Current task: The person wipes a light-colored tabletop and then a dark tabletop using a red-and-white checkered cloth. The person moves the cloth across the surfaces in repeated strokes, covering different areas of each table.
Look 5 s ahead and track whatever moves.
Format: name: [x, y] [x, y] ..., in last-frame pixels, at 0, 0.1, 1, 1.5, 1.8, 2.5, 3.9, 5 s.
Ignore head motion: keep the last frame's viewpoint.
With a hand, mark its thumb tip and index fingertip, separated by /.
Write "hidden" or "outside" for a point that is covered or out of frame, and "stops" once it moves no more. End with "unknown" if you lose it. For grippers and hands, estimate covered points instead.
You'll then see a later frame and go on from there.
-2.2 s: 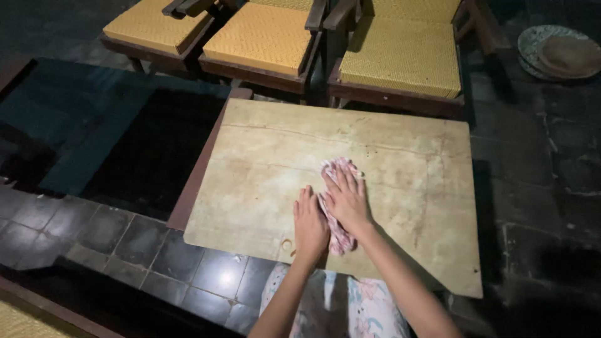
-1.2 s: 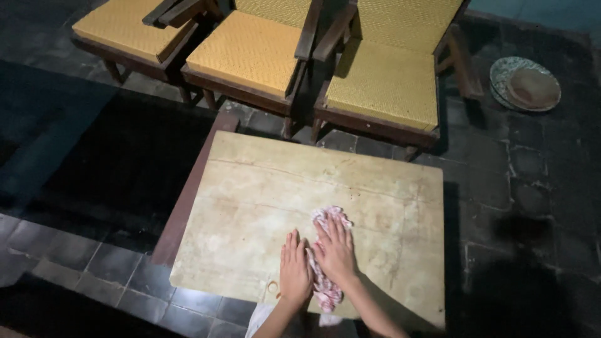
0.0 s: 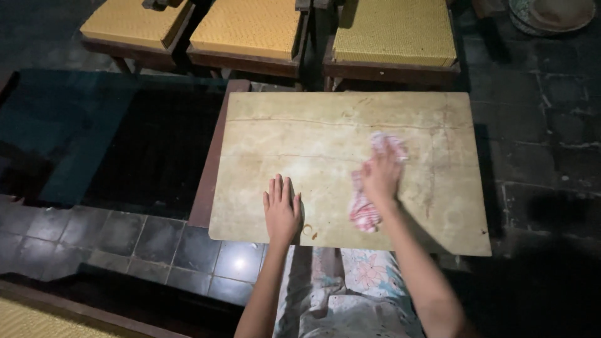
red-and-white checkered cloth: [377, 181] [353, 190] [401, 176] [313, 202] [360, 184] [424, 163] [328, 162] [352, 156]
left hand: [299, 196]/[288, 178] [299, 196]/[288, 177] [280, 195]/[269, 177] [279, 195]/[268, 176] [279, 195]/[268, 177] [284, 196]/[273, 177] [304, 170]/[296, 155] [307, 169]/[293, 156]
right hand: [364, 164]/[373, 146] [338, 175]/[344, 154] [389, 163]/[403, 143] [295, 195]/[295, 170] [346, 172]/[344, 149] [413, 148]/[430, 132] [314, 148]/[316, 127] [337, 144]/[343, 123]

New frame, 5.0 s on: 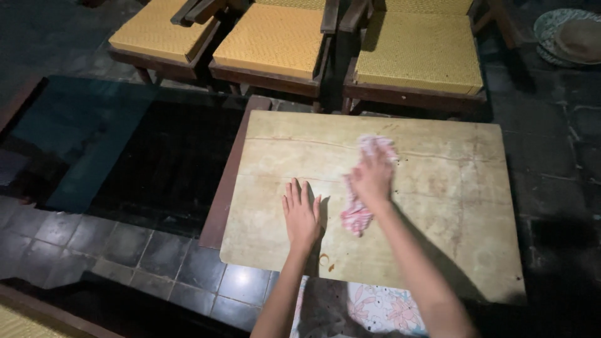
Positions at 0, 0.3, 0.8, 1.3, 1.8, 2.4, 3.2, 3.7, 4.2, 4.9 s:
red-and-white checkered cloth: [367, 184] [327, 215] [423, 208] [358, 163] [338, 219] [450, 181] [331, 190] [393, 232] [417, 230] [349, 171]
left hand: [320, 196]/[306, 182] [321, 196]/[306, 183] [322, 196]/[308, 179] [328, 191]/[310, 176] [324, 193]/[310, 174] [325, 192]/[312, 176] [325, 189]/[311, 174] [323, 192]/[309, 175] [433, 244]/[431, 215] [361, 166]/[355, 147]
right hand: [352, 171]/[359, 151] [324, 203]/[319, 185] [410, 194]/[419, 174] [343, 149]/[350, 132] [325, 216]/[324, 195] [438, 169]/[452, 151] [320, 183]/[316, 161] [376, 225]/[378, 200] [430, 222]/[438, 200] [432, 233]/[438, 214]

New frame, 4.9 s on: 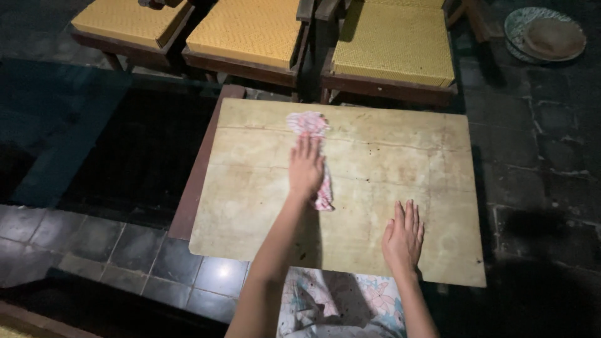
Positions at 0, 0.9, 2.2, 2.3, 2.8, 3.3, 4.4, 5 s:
red-and-white checkered cloth: [313, 160] [303, 213] [228, 161] [227, 174] [301, 212] [342, 162] [255, 205] [338, 190]
left hand: [324, 156]/[319, 136] [314, 215]/[311, 190] [241, 157]/[229, 141] [239, 170]/[228, 152] [313, 211]/[309, 187] [353, 163]/[353, 141] [270, 204]/[261, 182] [345, 190]/[349, 166]
right hand: [391, 222]/[397, 203] [350, 203]/[356, 182] [344, 201]/[347, 180] [344, 201]/[347, 181] [342, 202]/[346, 181] [349, 201]/[352, 180] [343, 201]/[345, 181] [327, 198]/[338, 176]

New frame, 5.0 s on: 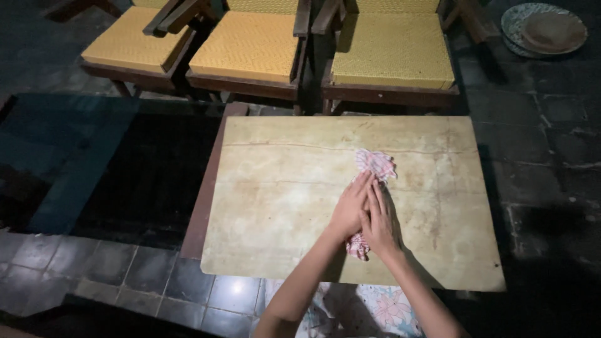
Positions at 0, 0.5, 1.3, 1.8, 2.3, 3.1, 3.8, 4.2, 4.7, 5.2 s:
red-and-white checkered cloth: [367, 200] [328, 193] [408, 175] [385, 213] [332, 180] [410, 188] [337, 200] [352, 181] [397, 207] [353, 233]
left hand: [374, 199]/[376, 175] [307, 188]/[300, 170] [302, 189]/[296, 169] [302, 185]/[296, 166] [301, 188]/[295, 168] [304, 186]/[299, 167] [310, 192]/[303, 172] [305, 193]/[298, 172] [301, 195]/[294, 175] [291, 204]/[287, 181]
right hand: [358, 209]/[367, 186] [309, 197]/[311, 175] [388, 175]/[398, 155] [364, 216]/[371, 194] [312, 186]/[314, 163] [389, 190]/[398, 169] [320, 203]/[322, 181] [331, 184]/[335, 163] [374, 208]/[386, 187] [332, 238]/[339, 211]

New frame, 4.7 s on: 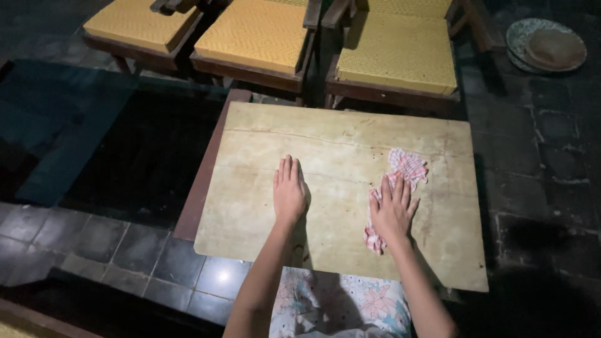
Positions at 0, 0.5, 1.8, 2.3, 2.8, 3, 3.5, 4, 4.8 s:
red-and-white checkered cloth: [393, 197] [349, 219] [268, 184] [304, 178] [370, 209] [361, 218] [275, 208] [230, 212] [228, 203]
left hand: [300, 179]/[295, 159] [290, 188]/[288, 164] [231, 203]/[228, 186] [232, 201]/[229, 185] [231, 200]/[227, 184] [230, 201]/[226, 185] [223, 207]/[219, 191] [208, 215]/[203, 200] [216, 221]/[204, 206]
right hand: [371, 197]/[384, 177] [328, 223]/[336, 197] [253, 195]/[249, 173] [288, 184]/[291, 161] [350, 209]/[361, 188] [341, 221]/[351, 198] [257, 217]/[258, 192] [219, 229]/[208, 208] [224, 223]/[212, 203]

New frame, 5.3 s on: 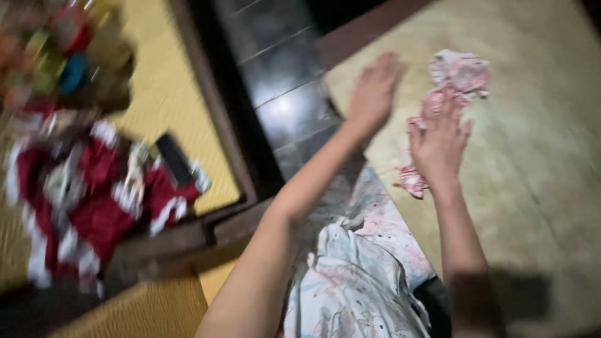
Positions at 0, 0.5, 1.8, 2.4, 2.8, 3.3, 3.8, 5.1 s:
red-and-white checkered cloth: [441, 117] [517, 215] [543, 216] [455, 147] [529, 200] [538, 199] [466, 143] [570, 92]
left hand: [392, 86]/[406, 65] [378, 77]/[391, 49] [399, 60]/[396, 33] [400, 61]/[398, 33] [403, 58]/[401, 29] [403, 56]/[401, 29] [402, 56]/[403, 27] [505, 66]/[509, 32]
right hand: [410, 124]/[427, 95] [487, 200]/[518, 191] [522, 198]/[555, 193] [428, 139]/[458, 120] [504, 183]/[539, 173] [516, 178]/[552, 175] [441, 138]/[467, 119] [538, 84]/[575, 60]

